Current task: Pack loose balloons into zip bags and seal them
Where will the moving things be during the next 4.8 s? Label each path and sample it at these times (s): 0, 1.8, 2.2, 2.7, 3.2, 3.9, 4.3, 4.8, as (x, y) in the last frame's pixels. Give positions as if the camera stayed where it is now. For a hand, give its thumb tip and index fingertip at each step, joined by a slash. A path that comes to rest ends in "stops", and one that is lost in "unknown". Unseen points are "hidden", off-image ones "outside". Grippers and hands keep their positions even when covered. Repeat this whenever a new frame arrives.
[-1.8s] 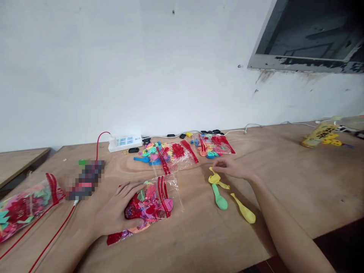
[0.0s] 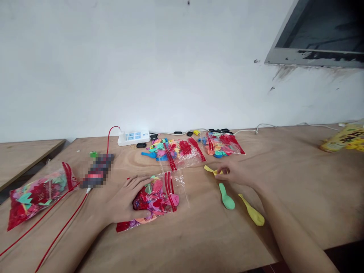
yellow balloon: (254, 214) (254, 214) (255, 216) (247, 201) (232, 182) (222, 193) (217, 192) (217, 195)

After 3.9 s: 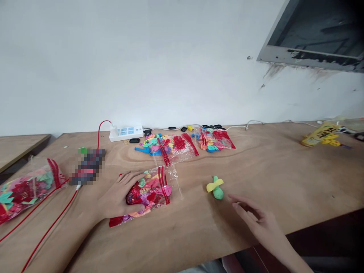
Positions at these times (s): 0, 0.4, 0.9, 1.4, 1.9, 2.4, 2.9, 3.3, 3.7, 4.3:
red-printed zip bag of balloons: (148, 193) (147, 193) (148, 193) (148, 193) (148, 192) (148, 192) (148, 192) (148, 192) (142, 192) (140, 198)
yellow balloon: (214, 185) (209, 184) (209, 187) (221, 193) (220, 192) (216, 192) (196, 178) (167, 183) hidden hidden
mint green balloon: (218, 192) (218, 192) (218, 192) (218, 192) (218, 192) (215, 185) (184, 177) hidden hidden hidden
right hand: (233, 204)/(226, 197) (216, 186)/(211, 184) (212, 188)/(208, 187) (227, 203)/(224, 201) (226, 196)/(221, 191) (218, 194)/(215, 192) (200, 175)/(200, 177) (168, 182)/(164, 183) (152, 196)/(141, 195) unknown

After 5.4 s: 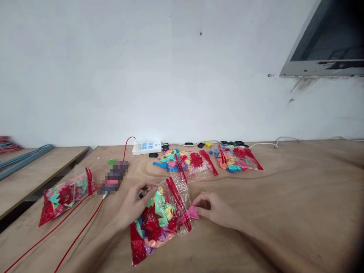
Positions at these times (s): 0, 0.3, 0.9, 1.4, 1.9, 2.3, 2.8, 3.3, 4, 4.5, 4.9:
red-printed zip bag of balloons: (160, 218) (166, 211) (174, 184) (180, 179) (188, 208) (190, 205) (186, 202) (184, 209) (189, 220) (193, 225) (195, 244)
pink balloon: (193, 212) (194, 201) hidden hidden hidden hidden hidden hidden hidden hidden hidden
left hand: (158, 187)/(159, 187) (160, 183)/(160, 185) (152, 176)/(151, 175) (160, 172)/(159, 171) (173, 192)/(176, 189) (175, 204)/(177, 188) (180, 202)/(181, 201) (176, 197)/(174, 198) (178, 199)/(179, 208) (180, 205)/(181, 215) (185, 218)/(182, 228)
right hand: (195, 208)/(193, 207) (194, 193)/(193, 197) (202, 182)/(199, 177) (203, 166)/(202, 168) (207, 180)/(207, 183) (211, 178)/(210, 184) (200, 194)/(199, 193) (201, 189)/(200, 199) (201, 189)/(200, 187) (224, 174)/(207, 181) (203, 195)/(205, 203)

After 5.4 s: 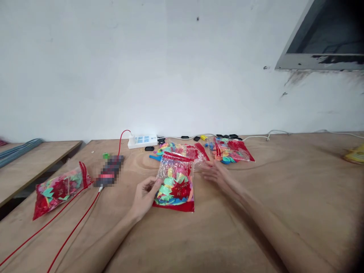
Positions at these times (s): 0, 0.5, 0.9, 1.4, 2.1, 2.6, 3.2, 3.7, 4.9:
red-printed zip bag of balloons: (175, 182) (179, 194) (180, 196) (181, 198) (182, 202) (182, 203) (181, 193) (179, 197) (64, 185)
left hand: (163, 180)/(163, 186) (175, 196)/(175, 184) (172, 189)/(173, 197) (166, 182)/(169, 185) (159, 183)/(161, 188) (170, 190)/(165, 186) (173, 196)/(173, 184) (176, 200)/(176, 193) (83, 157)/(79, 154)
right hand: (211, 160)/(203, 163) (194, 181)/(192, 187) (191, 185)/(195, 196) (197, 179)/(193, 181) (201, 182)/(197, 189) (198, 183)/(196, 182) (192, 194)/(189, 191) (196, 197)/(190, 192) (194, 188)/(190, 188)

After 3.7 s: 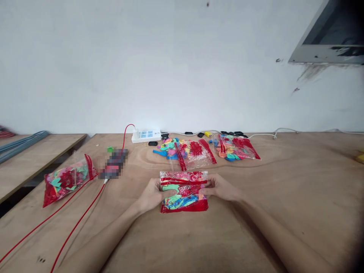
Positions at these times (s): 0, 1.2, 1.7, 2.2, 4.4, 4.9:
red-printed zip bag of balloons: (184, 191) (72, 175) (72, 171) (70, 175) stops
empty red-printed zip bag: (195, 153) (195, 153) (195, 153) (195, 153) (169, 206) (160, 199)
left hand: (181, 195)/(180, 188) (89, 149)/(85, 146) (88, 168)/(91, 161) (88, 175)/(96, 168) (170, 233)/(180, 188) (165, 221)/(172, 183)
right hand: (200, 193)/(194, 187) (198, 184)/(194, 183) (196, 185)/(193, 184) (193, 183)/(189, 169) unknown

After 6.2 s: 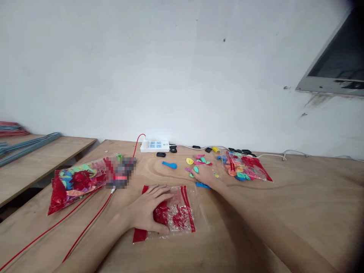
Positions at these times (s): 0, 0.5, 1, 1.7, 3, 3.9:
empty red-printed zip bag: (167, 212) (160, 200) (154, 200) (159, 200) (158, 199) (156, 202)
large bunch of colorful balloons: (203, 176) (227, 202) (240, 216) (229, 215) (238, 219) (243, 218)
left hand: (167, 236)/(175, 196) (159, 216)/(163, 185) (154, 218)/(162, 184) (166, 216)/(169, 187) stops
right hand: (189, 168)/(196, 172) (213, 191)/(220, 198) (225, 206)/(229, 210) (190, 163)/(194, 158) (228, 200)/(228, 200) (237, 188)/(231, 186)

